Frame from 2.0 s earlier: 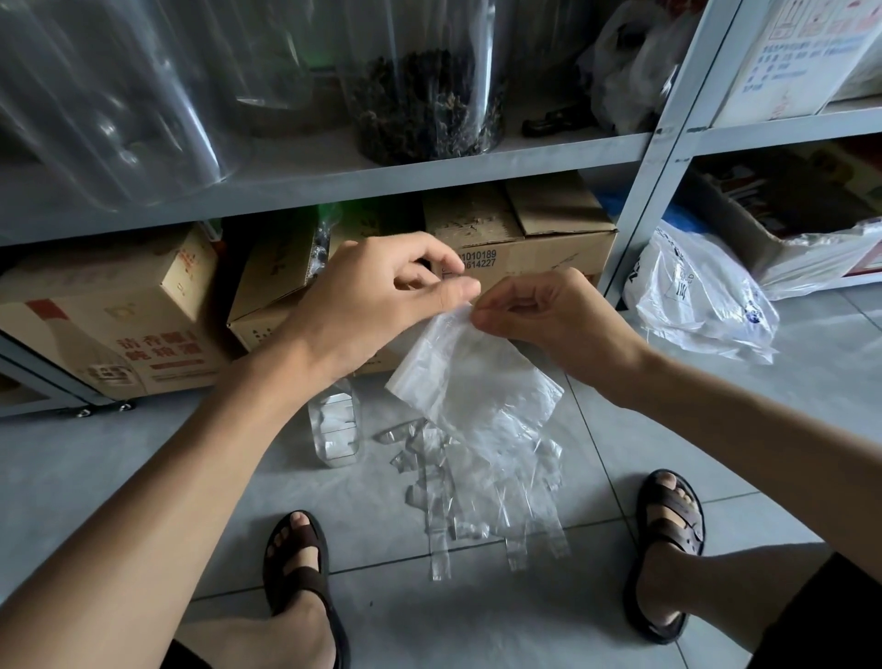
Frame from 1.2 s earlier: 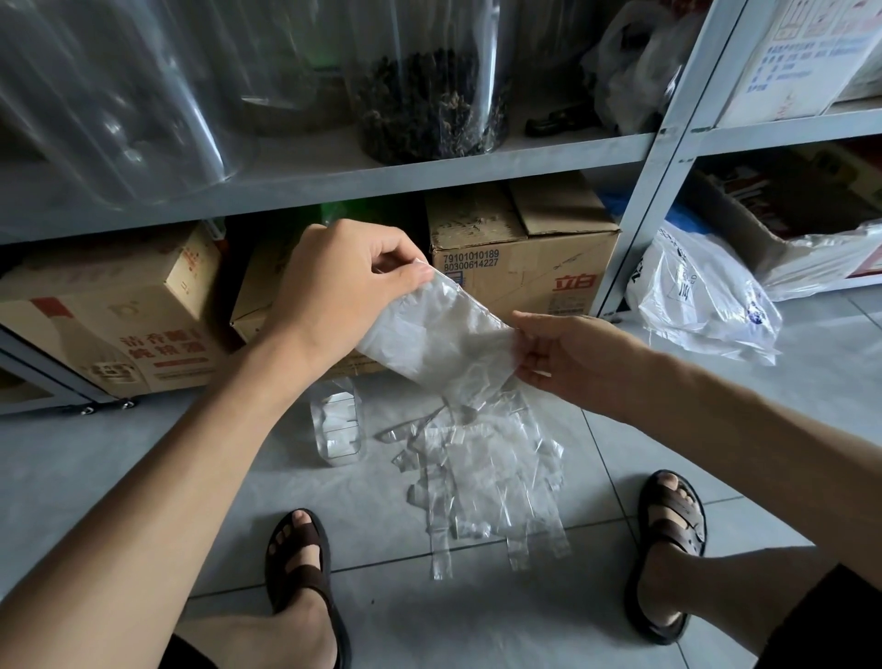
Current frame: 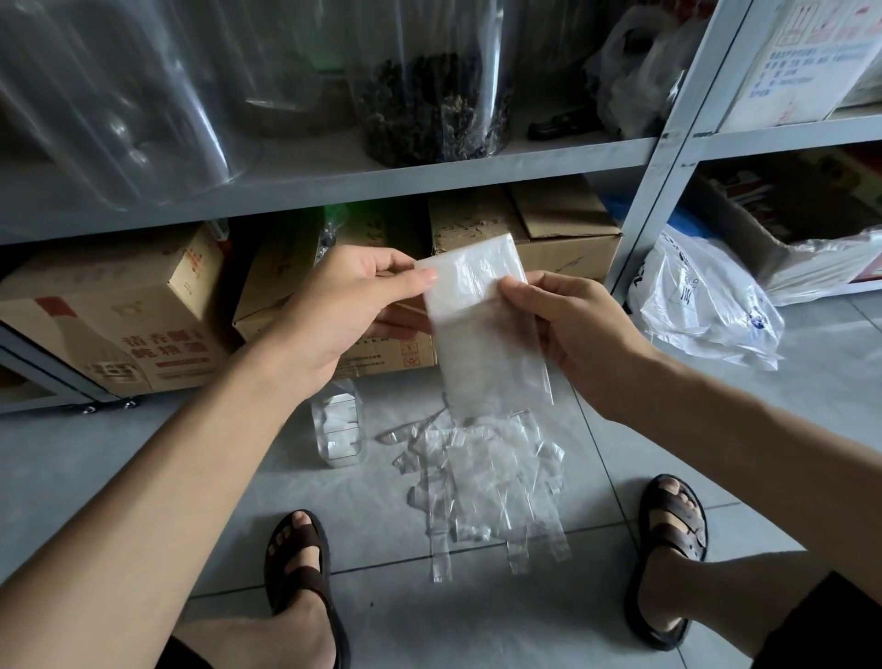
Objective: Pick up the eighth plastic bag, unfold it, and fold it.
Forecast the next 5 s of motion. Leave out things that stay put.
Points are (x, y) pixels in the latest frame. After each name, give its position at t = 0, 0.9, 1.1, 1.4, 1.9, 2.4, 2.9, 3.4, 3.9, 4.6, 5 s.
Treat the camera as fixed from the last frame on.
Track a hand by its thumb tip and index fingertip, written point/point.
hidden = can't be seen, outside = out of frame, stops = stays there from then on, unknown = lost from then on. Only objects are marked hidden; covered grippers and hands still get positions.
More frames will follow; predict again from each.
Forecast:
translucent plastic bag: (485, 326) (477, 332) (486, 332) (474, 318) (438, 285) (465, 308) (470, 308) (471, 310) (478, 330) (480, 338) (477, 347)
left hand: (430, 277)/(439, 287) (442, 257)/(449, 280) (464, 277)/(465, 299) (448, 293)/(442, 312) (411, 252)/(395, 293) (444, 274)/(438, 305) (447, 307)/(451, 302) (437, 309)/(444, 298) (424, 308)/(455, 303) (414, 296)/(445, 298) (451, 316)/(453, 323)
right hand: (500, 284)/(498, 300) (513, 261)/(491, 290) (521, 256)/(492, 282) (505, 282)/(488, 304) (492, 363)/(479, 351) (495, 318)/(485, 326) (502, 305)/(490, 310) (511, 304)/(505, 298) (520, 301)/(514, 302) (527, 311)/(509, 320) (528, 313)/(502, 325)

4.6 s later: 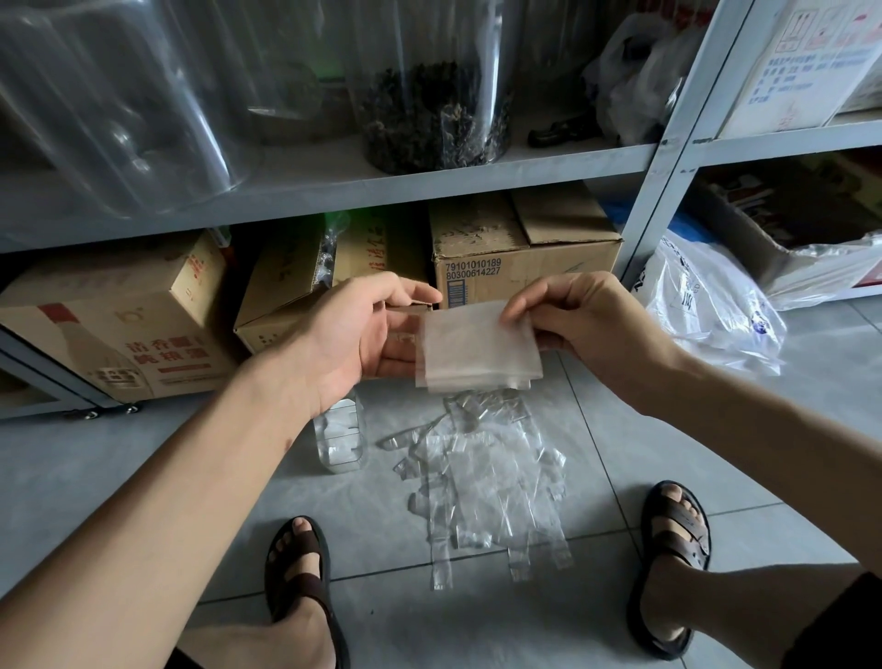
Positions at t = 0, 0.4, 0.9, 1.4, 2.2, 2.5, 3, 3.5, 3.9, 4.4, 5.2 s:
translucent plastic bag: (478, 346) (475, 354) (486, 352) (469, 325) (477, 312) (479, 307) (476, 309) (478, 319) stops
left hand: (412, 304)/(443, 306) (449, 324)/(452, 330) (462, 322)/(466, 322) (438, 309)/(442, 311) (442, 306)/(426, 294) (448, 305)/(455, 296) (446, 304)/(456, 294) (449, 301)/(449, 286) (446, 299)/(447, 285) (454, 307)/(450, 291) (443, 297)/(441, 308)
right hand: (525, 319)/(507, 328) (526, 321)/(500, 333) (503, 303)/(499, 313) (491, 333)/(485, 314) (506, 313)/(532, 273) (509, 308)/(535, 293) (500, 314)/(503, 296) (504, 309)/(507, 293) (504, 309)/(506, 294) (507, 306)/(509, 290) (503, 311)/(502, 312)

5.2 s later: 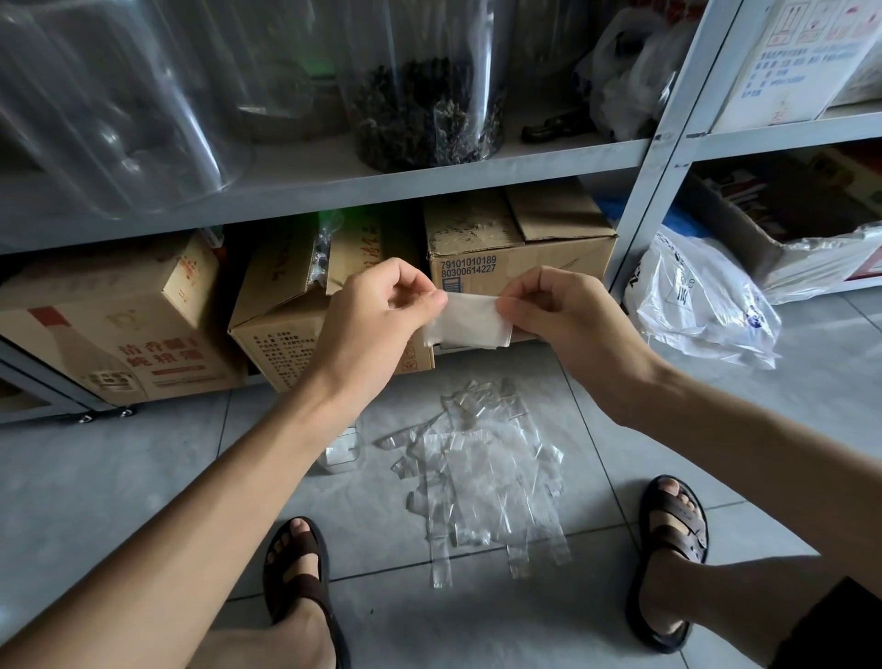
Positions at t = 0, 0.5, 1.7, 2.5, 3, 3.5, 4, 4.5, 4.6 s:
translucent plastic bag: (469, 320) (481, 320) (465, 316) (461, 349) (466, 331) (471, 328) (473, 334) (474, 343) (472, 345)
left hand: (438, 295)/(436, 306) (449, 317)/(458, 306) (439, 309)/(431, 283) (456, 323)/(457, 323) (463, 341)/(458, 331) (457, 344)/(454, 326) (443, 334)/(458, 320) (438, 337)/(463, 335) (433, 335)/(465, 337)
right hand: (498, 308)/(498, 309) (505, 303)/(498, 303) (499, 347)/(498, 330) (484, 353)/(478, 345) (486, 340)/(486, 335) (490, 337)/(487, 327) (489, 329)/(484, 327) (498, 330)/(486, 338) (489, 329)/(481, 338)

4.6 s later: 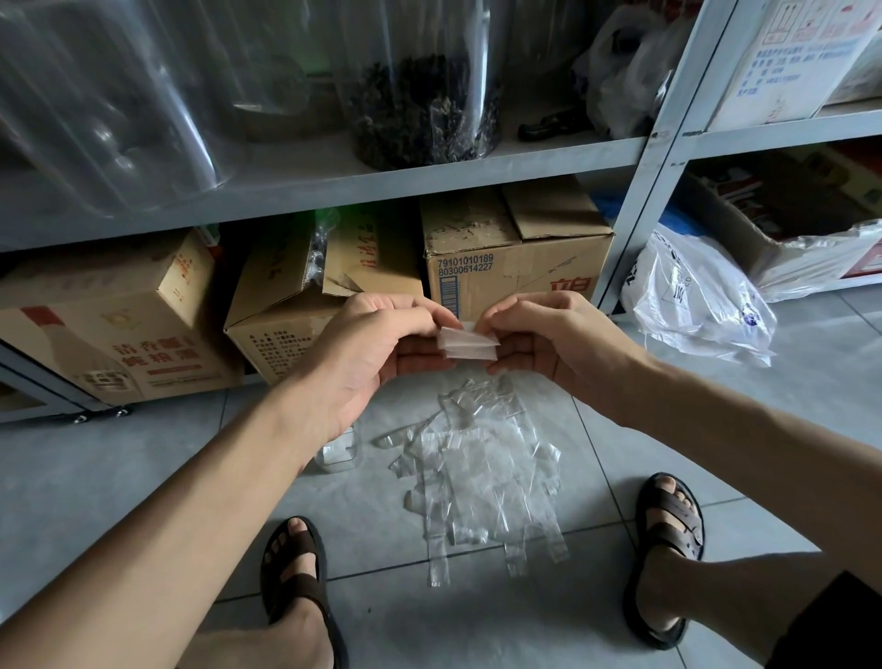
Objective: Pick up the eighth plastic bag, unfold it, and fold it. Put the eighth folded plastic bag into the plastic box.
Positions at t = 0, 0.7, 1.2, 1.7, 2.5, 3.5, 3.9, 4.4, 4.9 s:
translucent plastic bag: (469, 343) (470, 341) (446, 335) (391, 365) (342, 423) (331, 449) (325, 448) (333, 450) (337, 452)
left hand: (430, 334)/(462, 335) (463, 354)/(462, 329) (425, 346)/(424, 323) (371, 386)/(374, 371) (296, 435)/(290, 424) (305, 422)/(305, 428) stops
right hand: (486, 327)/(478, 336) (479, 350)/(479, 332) (469, 350)/(470, 334) (399, 388)/(399, 376) (345, 427)/(328, 423) (343, 452)/(326, 447) (329, 443)/(331, 453) (327, 451)/(328, 460) (335, 471)/(332, 464)

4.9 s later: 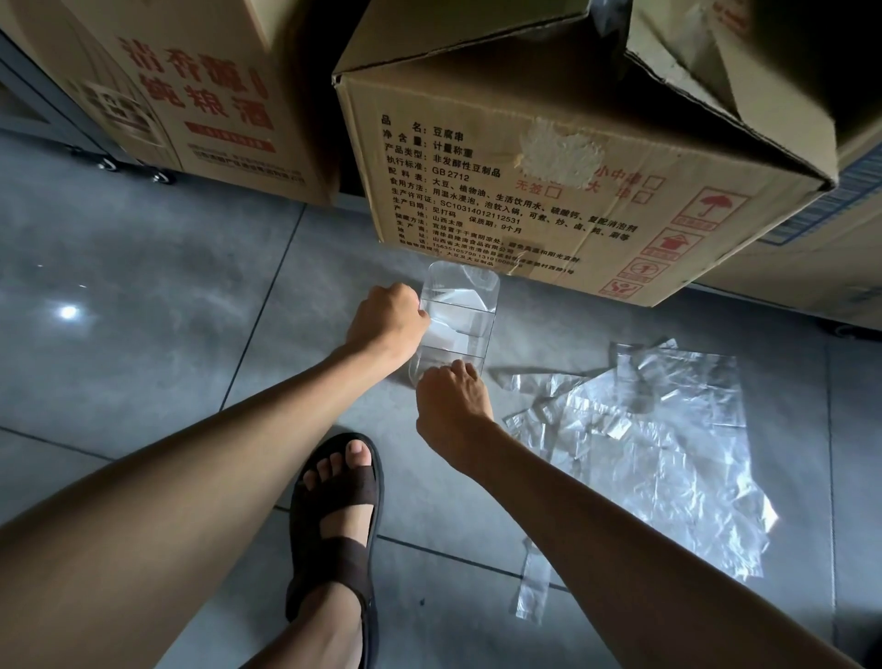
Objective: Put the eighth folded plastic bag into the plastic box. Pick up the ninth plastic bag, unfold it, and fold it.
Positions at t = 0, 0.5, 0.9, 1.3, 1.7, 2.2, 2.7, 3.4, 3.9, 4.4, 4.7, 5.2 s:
translucent plastic bag: (628, 476) (628, 476) (628, 476) (628, 476) (628, 476) (704, 540) hidden hidden hidden hidden hidden hidden
left hand: (416, 308)/(412, 324) (414, 309)/(409, 325) (425, 291)/(414, 270) (549, 432)/(549, 431) (556, 469)/(553, 468) (780, 547)/(700, 442) unknown
right hand: (432, 402)/(429, 385) (448, 405)/(432, 373) (552, 407)/(527, 382) (634, 505)/(668, 468) (654, 493)/(664, 493) (741, 534)/(769, 533) unknown

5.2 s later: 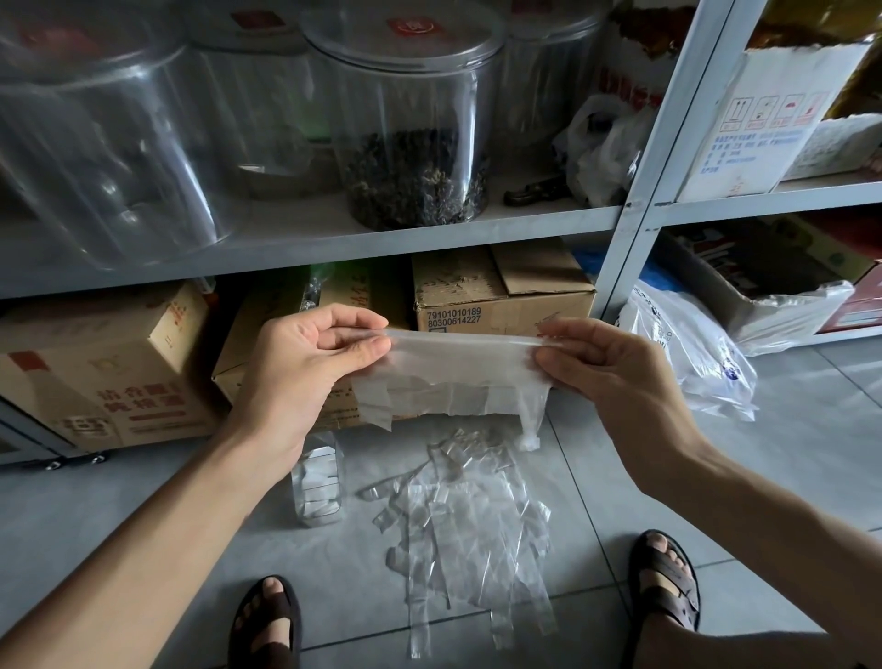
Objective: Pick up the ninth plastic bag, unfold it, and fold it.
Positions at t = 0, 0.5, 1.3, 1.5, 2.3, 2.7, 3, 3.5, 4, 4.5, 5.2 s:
translucent plastic bag: (453, 374) (453, 372) (455, 375) (456, 380) (457, 373) (458, 396) (457, 395) (475, 415) (457, 424) (455, 444) (448, 421)
left hand: (389, 347)/(385, 326) (392, 356)/(387, 323) (391, 346)/(389, 325) (391, 345)/(389, 330) (383, 326)/(381, 329) (384, 320)/(388, 329) (378, 315)/(383, 324) (438, 395)/(435, 381) (439, 389)/(439, 385) (434, 397)/(435, 402) (374, 385)/(391, 365)
right hand: (539, 356)/(537, 331) (545, 365)/(543, 336) (544, 360)/(545, 339) (543, 363)/(545, 342) (549, 346)/(549, 348) (556, 343)/(551, 344) (553, 339)/(547, 343) (534, 359)/(531, 365) (502, 386)/(506, 367) (478, 402)/(477, 395) (526, 371)/(512, 366)

